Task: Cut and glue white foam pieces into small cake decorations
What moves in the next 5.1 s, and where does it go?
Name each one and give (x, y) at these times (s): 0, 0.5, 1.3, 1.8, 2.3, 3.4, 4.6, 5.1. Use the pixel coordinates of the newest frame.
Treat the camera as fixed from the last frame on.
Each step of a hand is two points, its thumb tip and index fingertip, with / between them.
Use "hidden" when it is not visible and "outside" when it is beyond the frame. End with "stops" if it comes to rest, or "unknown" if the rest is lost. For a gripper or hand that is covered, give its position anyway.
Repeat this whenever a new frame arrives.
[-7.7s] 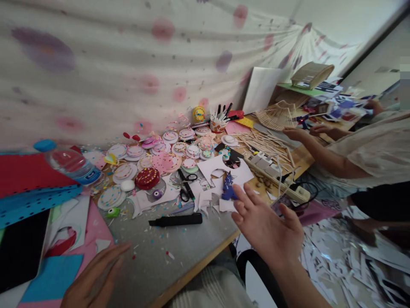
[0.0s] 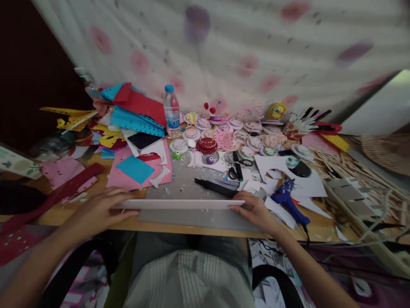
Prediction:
long white foam strip: (151, 204) (151, 206) (153, 208) (155, 210) (155, 213) stops
black utility knife: (217, 188) (214, 187) (259, 209) (219, 211) (210, 215) (209, 214) (203, 207) (203, 204)
right hand: (233, 206)/(231, 205) (221, 193)/(216, 185) (251, 219)/(251, 217) (217, 218)/(217, 214) (210, 225)/(208, 219) (212, 229)/(212, 217) (237, 242)/(217, 237) unknown

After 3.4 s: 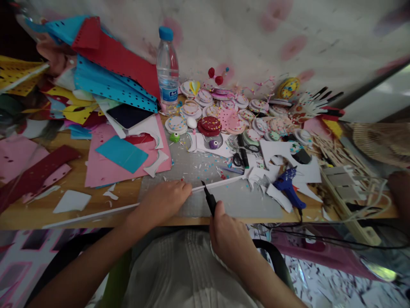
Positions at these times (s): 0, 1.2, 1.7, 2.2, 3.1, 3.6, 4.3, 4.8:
long white foam strip: (147, 204) (147, 204) (147, 204) (147, 204) (99, 239) (76, 246) (122, 244) (170, 215)
black utility knife: (211, 204) (209, 199) (208, 196) (208, 193) (244, 184) (222, 195) (233, 182) (232, 214)
small white foam rectangle: hidden hidden hidden (226, 186) (229, 184) (215, 190) (224, 179) (227, 195)
left hand: (187, 193)/(184, 197) (250, 251)/(231, 236) unknown
right hand: (218, 221)/(216, 208) (255, 243)/(230, 235) unknown

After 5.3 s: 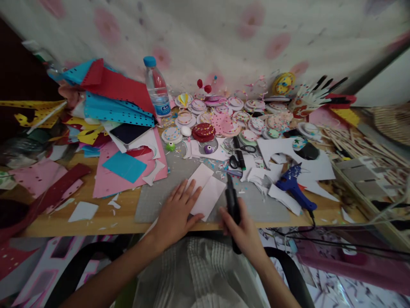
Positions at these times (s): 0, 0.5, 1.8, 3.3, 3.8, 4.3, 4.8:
long white foam strip: (170, 210) (160, 206) (162, 200) (180, 187) (184, 187) (186, 187) (182, 191)
black utility knife: (233, 210) (244, 214) (251, 203) (243, 192) (226, 189) (226, 188) (231, 185)
small white foam rectangle: (209, 198) (202, 215) (217, 200) (217, 200) (208, 201) stops
left hand: (202, 215)/(202, 189) (186, 227)/(199, 204) (192, 213)/(211, 196) (210, 211)/(215, 192) (189, 221)/(189, 195) (184, 197)/(185, 182) (181, 195)/(175, 196)
right hand: (221, 209)/(226, 209) (230, 213)/(230, 206) (242, 207)/(240, 196) (234, 192)/(240, 191) (218, 186)/(225, 186) (219, 187)/(225, 187) (224, 191)/(228, 186)

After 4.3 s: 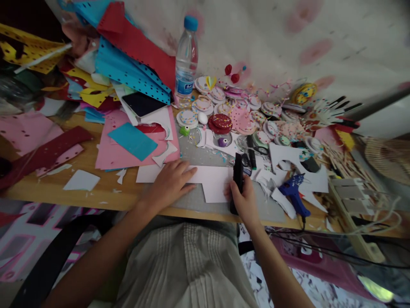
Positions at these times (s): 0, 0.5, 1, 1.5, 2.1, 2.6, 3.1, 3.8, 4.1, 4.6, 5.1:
long white foam strip: (184, 175) (184, 178) (182, 182) (183, 185) (181, 186) (181, 185) (182, 185) (179, 184) (179, 182) (75, 134) (77, 158)
black utility knife: (237, 182) (245, 180) (213, 203) (208, 203) (207, 201) (205, 200) (204, 200) (203, 200) (201, 200) (202, 207) (258, 204)
left hand: (194, 184)/(196, 169) (194, 181)/(185, 181) (185, 184)/(181, 186) (181, 184)/(182, 189) (177, 184)/(182, 189) (178, 184)/(182, 189) (179, 183)/(182, 189) (177, 182)/(182, 188) (183, 181)/(182, 186) (84, 127)/(96, 107) (151, 140)/(141, 126)
right hand: (230, 180)/(235, 181) (238, 185)/(241, 181) (213, 214)/(211, 197) (208, 214)/(205, 205) (208, 215)/(205, 213) (207, 216)/(205, 209) (207, 217)/(205, 208) (207, 216)/(208, 201) (205, 214)/(207, 202) (203, 214)/(200, 204) (250, 206)/(245, 204)

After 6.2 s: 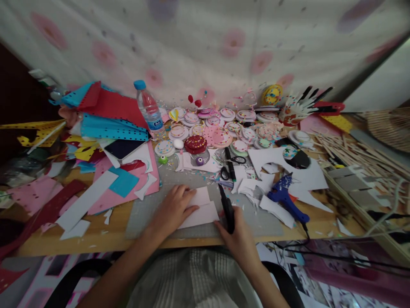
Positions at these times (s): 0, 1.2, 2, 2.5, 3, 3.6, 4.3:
black utility knife: (227, 210) (223, 209) (239, 209) (240, 210) stops
small white foam rectangle: (197, 216) (194, 213) (188, 210) stops
small white foam rectangle: (194, 198) (190, 195) (187, 191) stops
left hand: (198, 206)/(197, 192) (198, 223)/(197, 194) (191, 217)/(200, 199) (191, 218)/(201, 200) (174, 207)/(176, 183) (178, 222)/(178, 189) (175, 221)/(177, 192)
right hand: (219, 220)/(223, 212) (218, 219)/(220, 214) (227, 209)/(232, 208) (228, 210)/(233, 208) (231, 213)/(234, 209) (230, 212)/(234, 209) (229, 209)/(231, 208)

